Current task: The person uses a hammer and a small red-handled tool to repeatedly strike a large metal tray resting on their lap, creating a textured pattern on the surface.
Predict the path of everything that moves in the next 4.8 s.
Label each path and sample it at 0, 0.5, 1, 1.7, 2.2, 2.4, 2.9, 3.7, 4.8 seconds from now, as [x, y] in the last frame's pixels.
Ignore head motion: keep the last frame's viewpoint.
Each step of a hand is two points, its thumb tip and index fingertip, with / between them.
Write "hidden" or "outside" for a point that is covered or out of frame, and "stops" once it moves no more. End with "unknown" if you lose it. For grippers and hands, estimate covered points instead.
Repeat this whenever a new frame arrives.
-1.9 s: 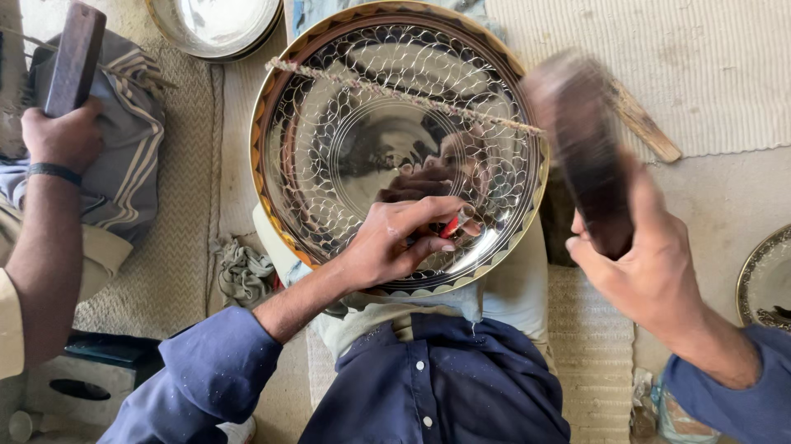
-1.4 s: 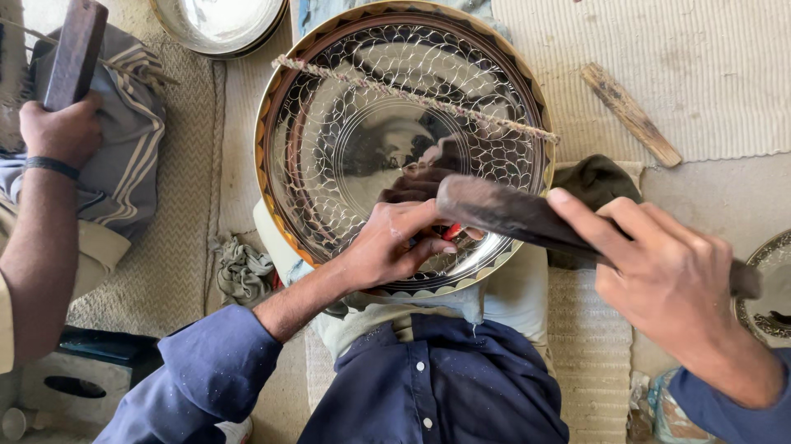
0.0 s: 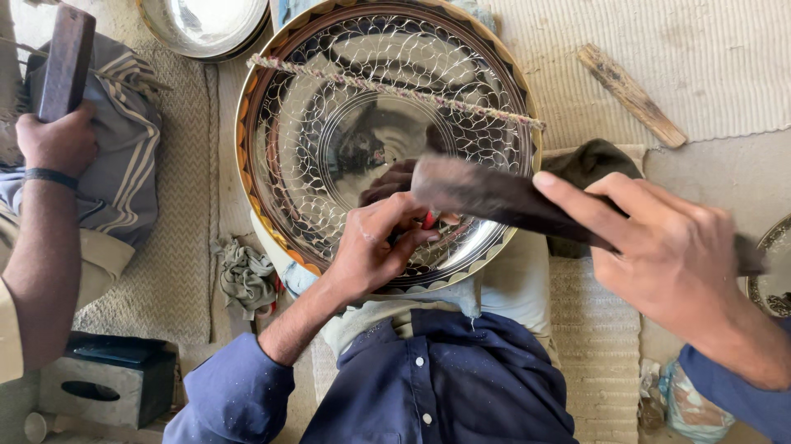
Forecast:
dark wooden mallet stick: [575, 216] [548, 203] [551, 180] [555, 174] [555, 163] [540, 189] [551, 178] [578, 207] [629, 215]
small red-handled chisel: [429, 220] [430, 211] [431, 217] [430, 217] [430, 217] [431, 220] [430, 216] [420, 220] [461, 243]
left hand: [432, 233]/[433, 210] [430, 234]/[435, 195] [431, 235]/[432, 197] [428, 233]/[433, 197] [426, 233]/[434, 198] [436, 237]/[435, 203] [433, 232]/[430, 201] [430, 246]/[424, 206] [454, 266]/[473, 222]
right hand: [602, 219]/[548, 174] [579, 225]/[546, 164] [589, 222]/[561, 156] [584, 223]/[556, 160] [569, 215]/[561, 158] [575, 216]/[560, 156] [584, 218]/[568, 152] [548, 251]/[587, 207] [593, 280]/[631, 216]

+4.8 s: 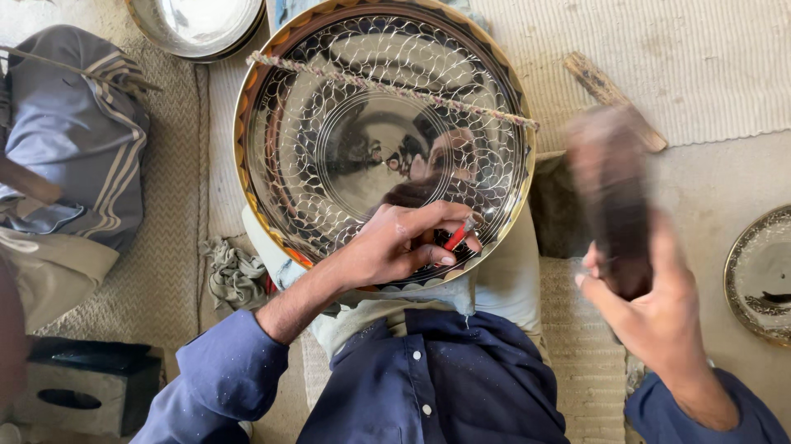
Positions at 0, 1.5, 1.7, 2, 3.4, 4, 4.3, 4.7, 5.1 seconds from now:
dark wooden mallet stick: [615, 207] [561, 211] [552, 221] [553, 225] [594, 182] [549, 214] [563, 197] [551, 211] [557, 213]
right hand: [583, 270]/[617, 208] [588, 256]/[573, 194] [588, 260]/[583, 190] [588, 259]/[595, 186] [582, 251]/[599, 169] [587, 245]/[590, 164] [586, 245]/[596, 158] [583, 248]/[580, 165] [586, 255]/[581, 176]

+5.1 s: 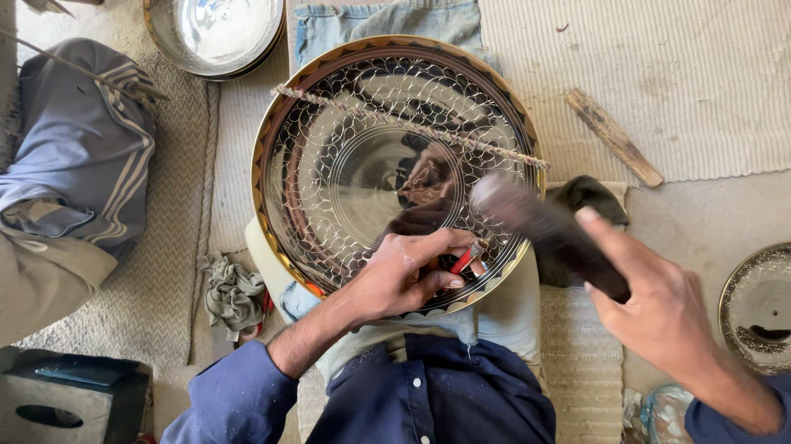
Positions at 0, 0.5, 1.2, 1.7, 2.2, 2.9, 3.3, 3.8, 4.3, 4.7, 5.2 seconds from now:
dark wooden mallet stick: [562, 241] [583, 271] [699, 281] [577, 210] [602, 197] [608, 191] [564, 208] [598, 187] [618, 187] [610, 243] [694, 279]
small red-handled chisel: [465, 259] [450, 234] [458, 244] [460, 243] [460, 243] [461, 242] [462, 242] [462, 242] [461, 245] [458, 235] [458, 235]
left hand: [454, 282]/[471, 239] [449, 260]/[456, 206] [456, 267]/[465, 223] [454, 268]/[467, 223] [456, 269]/[466, 222] [453, 267]/[465, 221] [459, 265]/[468, 219] [457, 263]/[468, 221] [456, 266]/[469, 226] [458, 257]/[465, 216] [458, 260]/[460, 216]
right hand: [589, 282]/[588, 206] [513, 283]/[538, 267] [621, 277]/[705, 241] [576, 266]/[597, 189] [574, 256]/[601, 180] [579, 255]/[610, 168] [585, 256]/[591, 178] [585, 252]/[610, 174] [581, 252]/[604, 184] [540, 272]/[585, 242] [621, 274]/[741, 243]

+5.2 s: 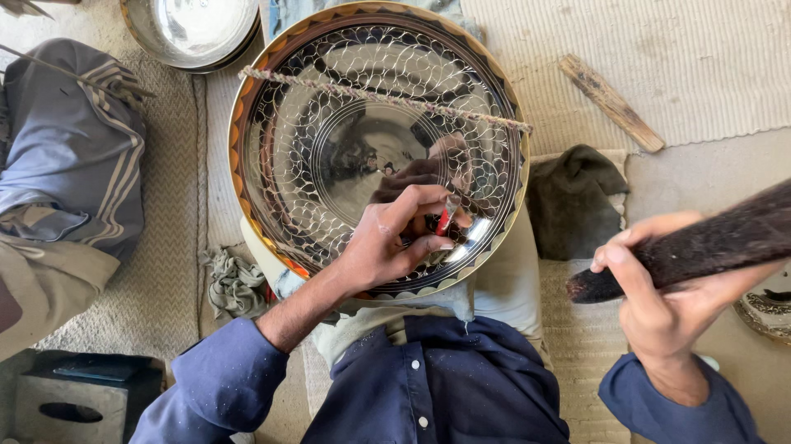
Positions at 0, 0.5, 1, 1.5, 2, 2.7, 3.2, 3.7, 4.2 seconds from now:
dark wooden mallet stick: [692, 250] [551, 194] [581, 219] [547, 186] [568, 153] [558, 153] [579, 207] [579, 201] [576, 187]
right hand: [615, 250]/[741, 209] [565, 241]/[575, 165] [584, 230]/[569, 166] [581, 228]/[562, 151] [584, 216]/[571, 141] [585, 214]/[552, 150] [585, 216]/[557, 145] [593, 212]/[555, 157] [603, 204]/[591, 143]

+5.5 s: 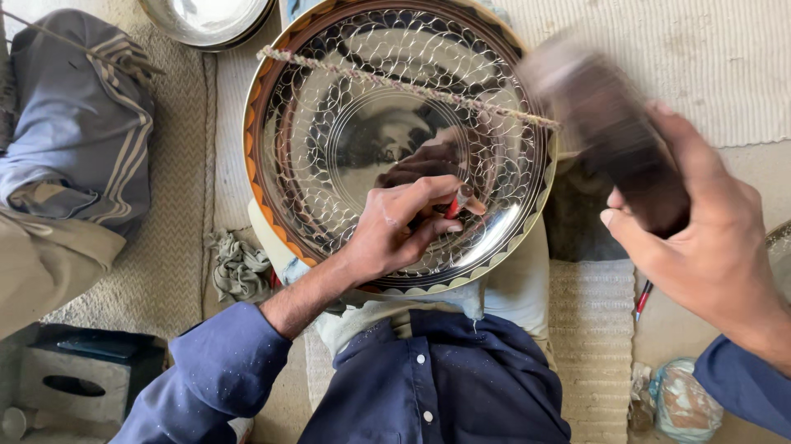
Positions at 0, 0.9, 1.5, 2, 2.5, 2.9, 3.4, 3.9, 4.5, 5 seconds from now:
dark wooden mallet stick: [618, 142] [585, 199] [662, 233] [709, 275] [558, 221] [616, 172] [588, 168] [609, 162] [589, 183] [602, 229]
small red-handled chisel: [455, 206] [431, 181] [444, 207] [444, 204] [442, 214] [449, 210] [450, 210] [451, 213] [450, 213] [455, 202]
left hand: [456, 228]/[455, 186] [441, 202]/[435, 166] [443, 230]/[452, 187] [443, 225]/[447, 181] [446, 233]/[455, 191] [447, 229]/[454, 187] [446, 230]/[455, 191] [449, 232]/[459, 194] [446, 232]/[456, 194] [453, 222]/[465, 180]
right hand: [609, 206]/[651, 106] [577, 247]/[608, 186] [578, 275]/[642, 249] [646, 251]/[696, 240] [601, 245]/[559, 187] [583, 233]/[615, 168] [579, 229]/[602, 163] [576, 238]/[592, 163] [591, 231]/[600, 170] [525, 258]/[562, 237]

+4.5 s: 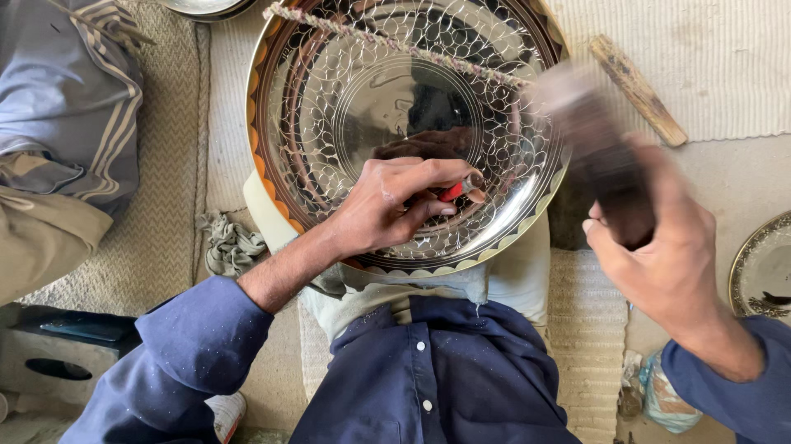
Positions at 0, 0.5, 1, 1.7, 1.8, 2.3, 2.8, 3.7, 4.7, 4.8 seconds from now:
dark wooden mallet stick: [602, 160] [606, 214] [717, 242] [629, 183] [577, 210] [582, 199] [589, 194] [581, 193] [582, 214] [585, 214]
small red-handled chisel: [456, 190] [462, 179] [468, 188] [475, 190] [470, 191] [472, 189] [467, 193] [472, 194] [464, 188] [466, 187]
left hand: [451, 211]/[464, 170] [458, 201]/[473, 155] [462, 212]/[478, 163] [469, 214]/[488, 169] [467, 217]/[484, 170] [468, 213]/[485, 172] [468, 210]/[486, 171] [458, 212]/[485, 170] [464, 203]/[481, 168] [459, 210]/[473, 166]
right hand: [601, 212]/[617, 145] [527, 243]/[566, 222] [620, 267]/[732, 239] [616, 243]/[669, 170] [621, 254]/[633, 184] [629, 240]/[649, 166] [632, 231]/[647, 159] [622, 237]/[622, 165] [630, 252]/[629, 193] [641, 244]/[644, 192]

